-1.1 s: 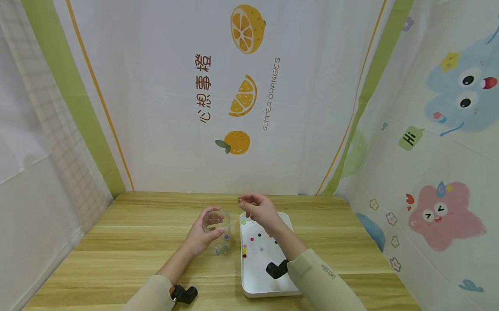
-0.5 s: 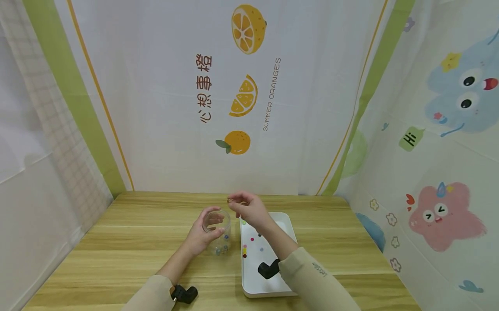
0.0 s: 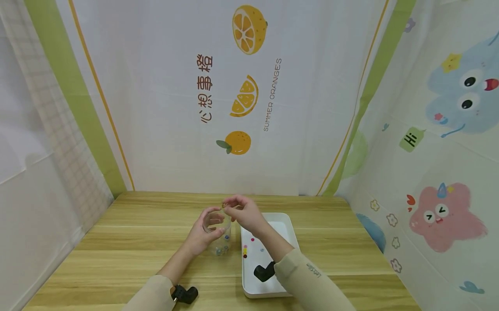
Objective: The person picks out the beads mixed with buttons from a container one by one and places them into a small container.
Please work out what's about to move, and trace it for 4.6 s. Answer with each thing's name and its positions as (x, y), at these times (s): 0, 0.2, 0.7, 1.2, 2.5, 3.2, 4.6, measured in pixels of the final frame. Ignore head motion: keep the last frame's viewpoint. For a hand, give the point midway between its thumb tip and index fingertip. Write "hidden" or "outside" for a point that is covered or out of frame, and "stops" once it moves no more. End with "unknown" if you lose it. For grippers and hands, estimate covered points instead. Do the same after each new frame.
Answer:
right hand: (219, 207) (218, 208) (217, 207) (226, 204) (251, 210) (251, 215) (241, 222)

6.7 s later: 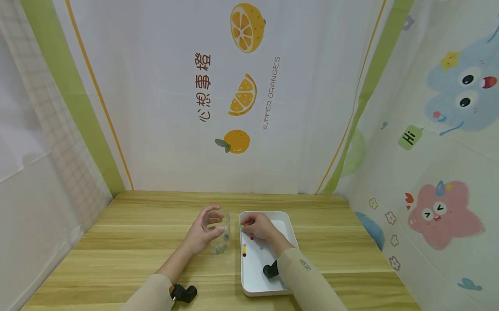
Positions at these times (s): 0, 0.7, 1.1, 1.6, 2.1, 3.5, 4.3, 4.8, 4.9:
small light green bead: (242, 225) (247, 222) (251, 219) (255, 216) (258, 215) (251, 210) (243, 203) (236, 202) (234, 203)
right hand: (238, 229) (243, 224) (247, 221) (251, 218) (254, 216) (247, 211) (239, 204) (231, 204) (230, 204)

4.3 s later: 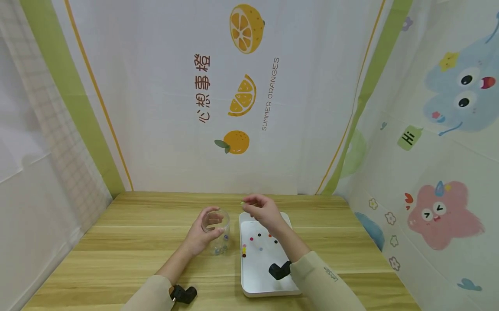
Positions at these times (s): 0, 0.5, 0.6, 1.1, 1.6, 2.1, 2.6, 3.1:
small light green bead: (242, 203) (236, 202) (233, 203) (225, 206) (220, 208) (217, 211) hidden hidden
right hand: (239, 205) (231, 204) (229, 205) (221, 208) (216, 210) (213, 213) (216, 208) (223, 207)

